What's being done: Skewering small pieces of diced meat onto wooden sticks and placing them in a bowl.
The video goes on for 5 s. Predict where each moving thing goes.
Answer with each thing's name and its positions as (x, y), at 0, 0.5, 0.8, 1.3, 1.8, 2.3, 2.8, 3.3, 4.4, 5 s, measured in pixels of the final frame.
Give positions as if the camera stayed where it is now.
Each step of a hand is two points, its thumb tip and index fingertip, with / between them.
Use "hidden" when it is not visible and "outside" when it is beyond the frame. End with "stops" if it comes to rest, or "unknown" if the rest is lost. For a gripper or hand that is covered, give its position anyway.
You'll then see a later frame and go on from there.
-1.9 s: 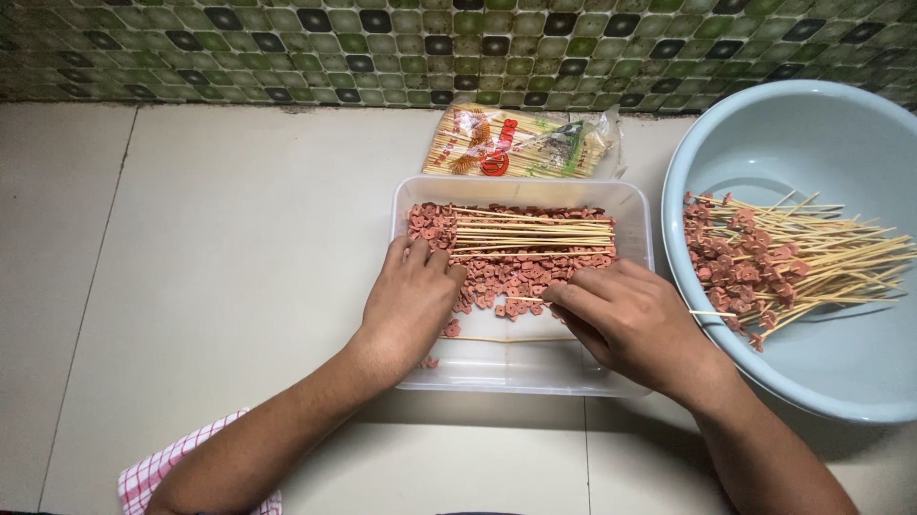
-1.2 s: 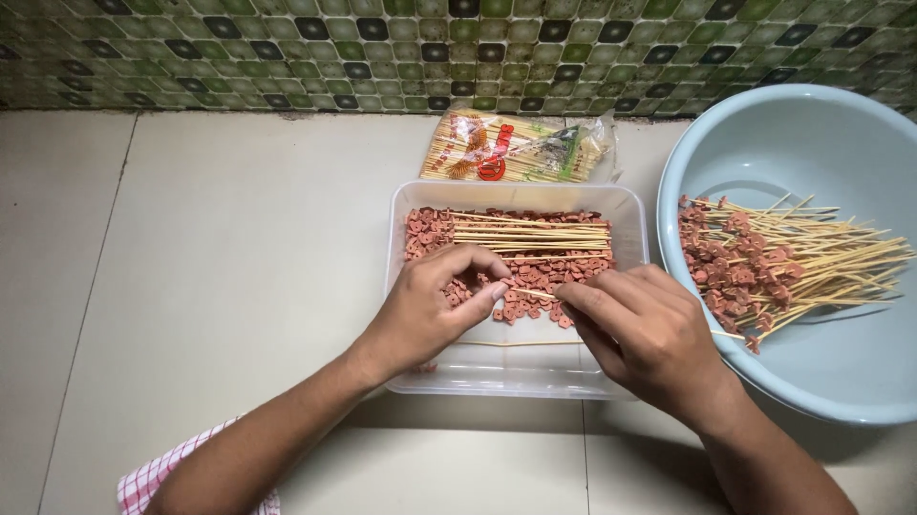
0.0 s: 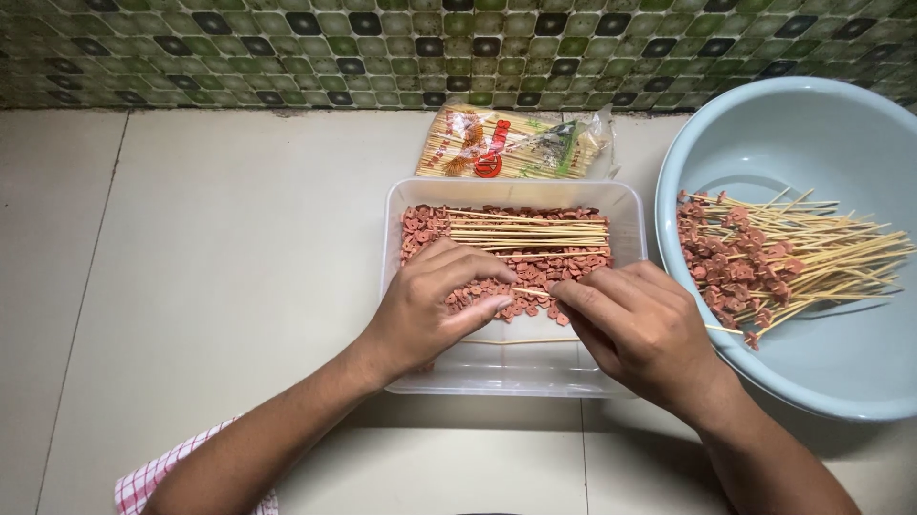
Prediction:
wooden skewer: (546, 295) (541, 300) (545, 293) (542, 297) (527, 256) (517, 256) stops
left hand: (512, 299)/(516, 278) (515, 307)/(520, 289) (508, 299)/(510, 275) (504, 298)/(501, 292) (434, 248)/(437, 240) (432, 257)/(431, 247) (430, 257)/(428, 246) (432, 258)/(427, 253) (477, 338)/(477, 314) (470, 349)/(475, 323)
right hand: (567, 296)/(556, 294) (564, 299)/(549, 299) (566, 293)/(553, 292) (562, 294)/(552, 295) (599, 270)/(585, 272) (573, 286)/(556, 268) (563, 289)/(548, 266) (563, 288)/(550, 265) (538, 318)/(528, 309) (531, 337)/(524, 329)

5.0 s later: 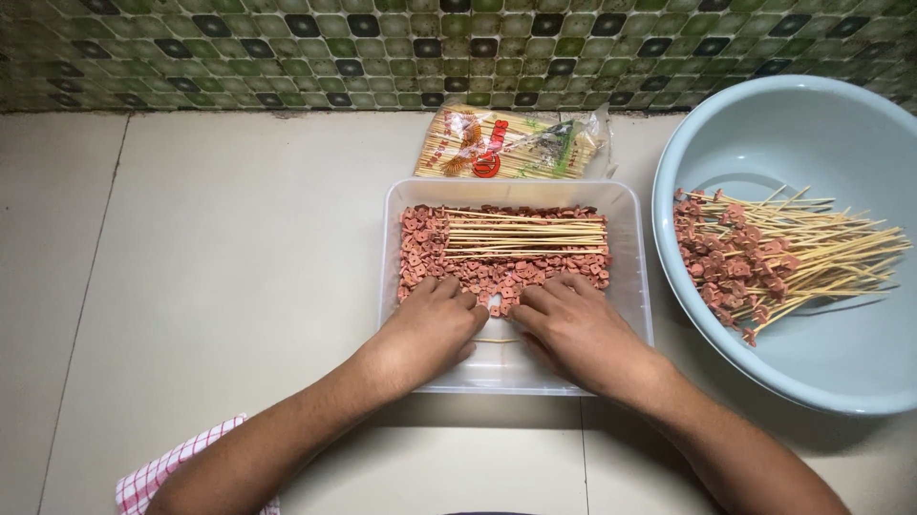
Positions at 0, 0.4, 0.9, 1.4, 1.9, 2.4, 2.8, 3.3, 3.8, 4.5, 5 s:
wooden skewer: (504, 340) (504, 340) (505, 346) (520, 308) (541, 294) (540, 291) (531, 307) stops
left hand: (469, 346)/(474, 320) (465, 342)/(471, 316) (470, 331)/(474, 318) (481, 310)/(477, 297) (469, 288)/(460, 282) (471, 284)/(461, 277) (484, 303)/(477, 295) (432, 311)/(446, 296) (429, 301)/(438, 294) (439, 301)/(454, 287) (439, 311)/(450, 294)
right hand: (530, 333)/(524, 325) (538, 342)/(529, 332) (538, 341)/(529, 331) (531, 313)/(529, 313) (560, 296)/(551, 291) (563, 297)/(554, 294) (543, 315)/(528, 297) (549, 305)/(542, 303) stops

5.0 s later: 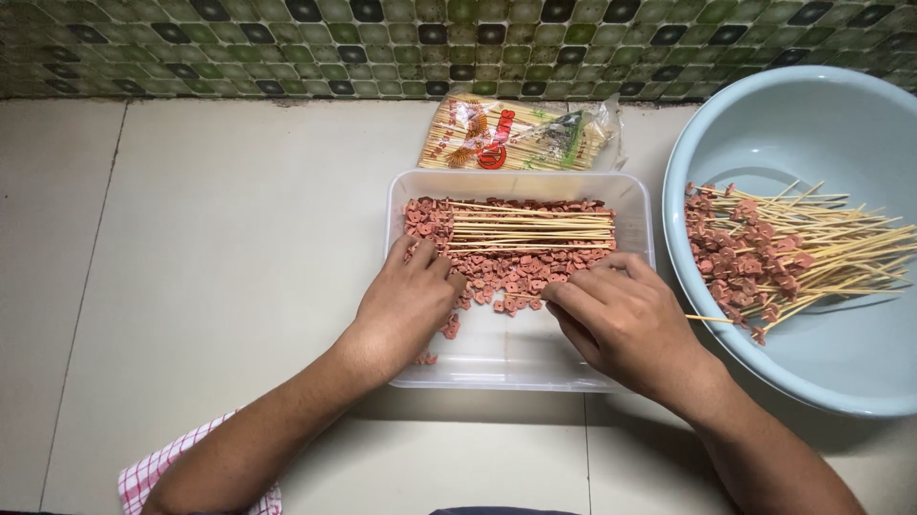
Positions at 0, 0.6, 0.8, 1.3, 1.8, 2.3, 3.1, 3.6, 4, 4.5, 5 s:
wooden skewer: (540, 298) (541, 296) (551, 292) (564, 288) (557, 295) (551, 297) (551, 297) (536, 242) (519, 239) (519, 243) hidden
left hand: (441, 305)/(453, 288) (441, 305)/(454, 289) (495, 308)/(495, 292) (508, 300)/(518, 280) (512, 301)/(521, 280) (520, 305)/(526, 284) (508, 301)/(504, 295) (442, 240)/(441, 235) (433, 236)/(429, 233) (437, 241)/(428, 229) (482, 230)/(488, 213)
right hand: (555, 301)/(550, 299) (557, 300)/(550, 298) (567, 293)/(558, 292) (584, 293)/(578, 288) (576, 294)/(567, 295) (569, 299)/(559, 297) (563, 298)/(553, 291) (582, 264)/(578, 254) (567, 249)/(564, 238) (556, 247)/(561, 239) (541, 237)/(532, 206)

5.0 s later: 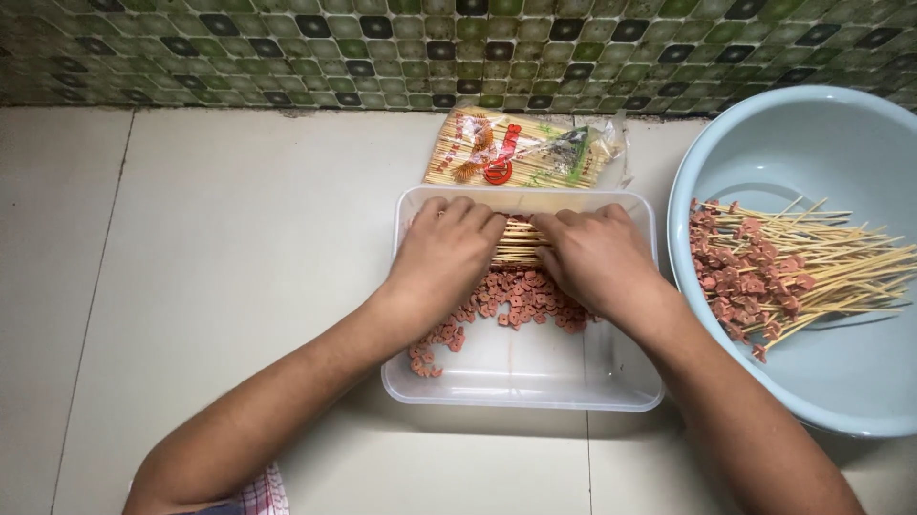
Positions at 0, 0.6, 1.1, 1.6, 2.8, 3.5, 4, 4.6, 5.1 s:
small bunch of meat skewers: hidden hidden hidden (518, 245) (654, 302) (787, 307) (834, 293) (866, 248) (829, 249)
left hand: (489, 246)/(495, 229) (482, 236)/(490, 236) (477, 242)/(480, 242) (472, 244)/(471, 251) (585, 299)/(586, 295) (701, 300)/(699, 298) (753, 279)/(747, 287) (804, 260)/(816, 249) (771, 289)/(789, 261)
right hand: (546, 252)/(537, 221) (540, 243)/(545, 236) (547, 242)/(546, 237) (553, 251)/(544, 245) (684, 313)/(688, 310) (820, 318)/(820, 310) (863, 296)/(853, 283) (874, 259)/(859, 253) (843, 264)/(827, 259)

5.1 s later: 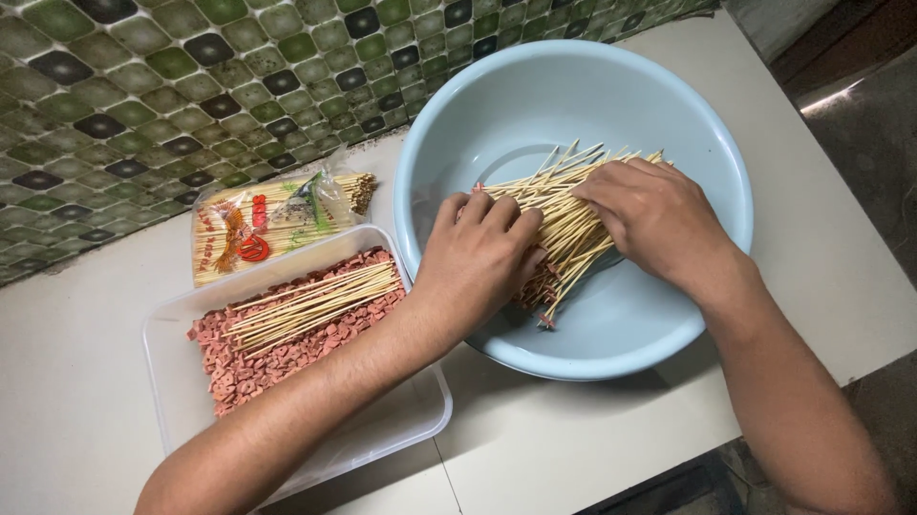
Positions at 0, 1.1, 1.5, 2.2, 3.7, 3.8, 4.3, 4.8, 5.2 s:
small bunch of meat skewers: hidden hidden hidden hidden hidden hidden (306, 319) (327, 348) (386, 352)
left hand: (534, 255)/(529, 226) (339, 367)/(320, 341) (269, 411)/(251, 378) (297, 348)/(288, 326) (296, 336)/(291, 324) (293, 337)/(289, 330) (274, 342)/(274, 335) (296, 363)/(296, 357) (350, 363)/(344, 363)
right hand: (592, 203)/(580, 203) (343, 347)/(329, 346) (249, 404)/(230, 411) (325, 328)/(314, 321) (351, 307)/(353, 302) (352, 308)/(351, 302) (336, 313)/(329, 308) (349, 350)/(342, 346) (396, 359)/(390, 354)

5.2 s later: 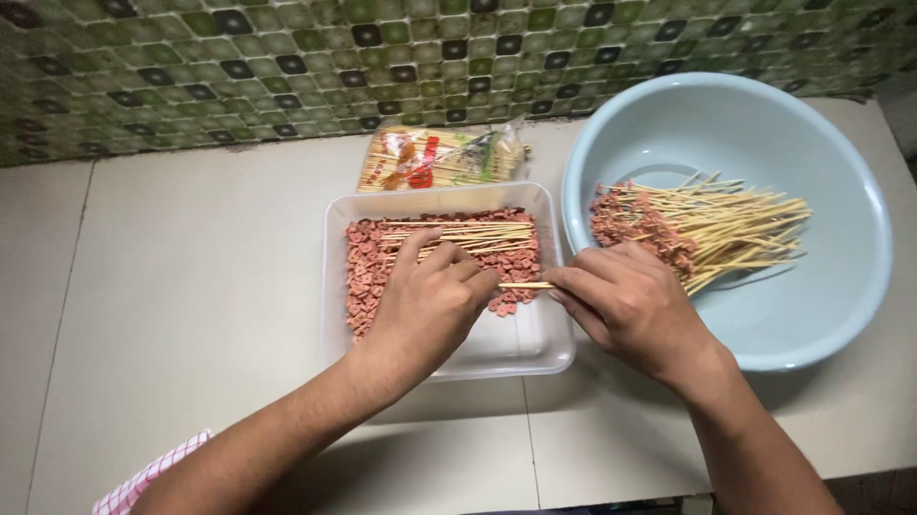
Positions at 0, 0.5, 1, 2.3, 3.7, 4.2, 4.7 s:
small bunch of meat skewers: (536, 285) (609, 284) (672, 271) (719, 211) (687, 238) hidden hidden
left hand: (488, 291)/(486, 288) (569, 288)/(564, 282) (625, 277)/(617, 269) (671, 237)/(672, 213) (646, 295)/(661, 243) (655, 286)/(669, 235) (590, 256)/(594, 204)
right hand: (554, 288)/(550, 283) (621, 285)/(616, 280) (682, 274)/(678, 268) (728, 215)/(723, 216) (704, 264)/(693, 249) (706, 260)/(698, 243) (618, 239)/(605, 217)

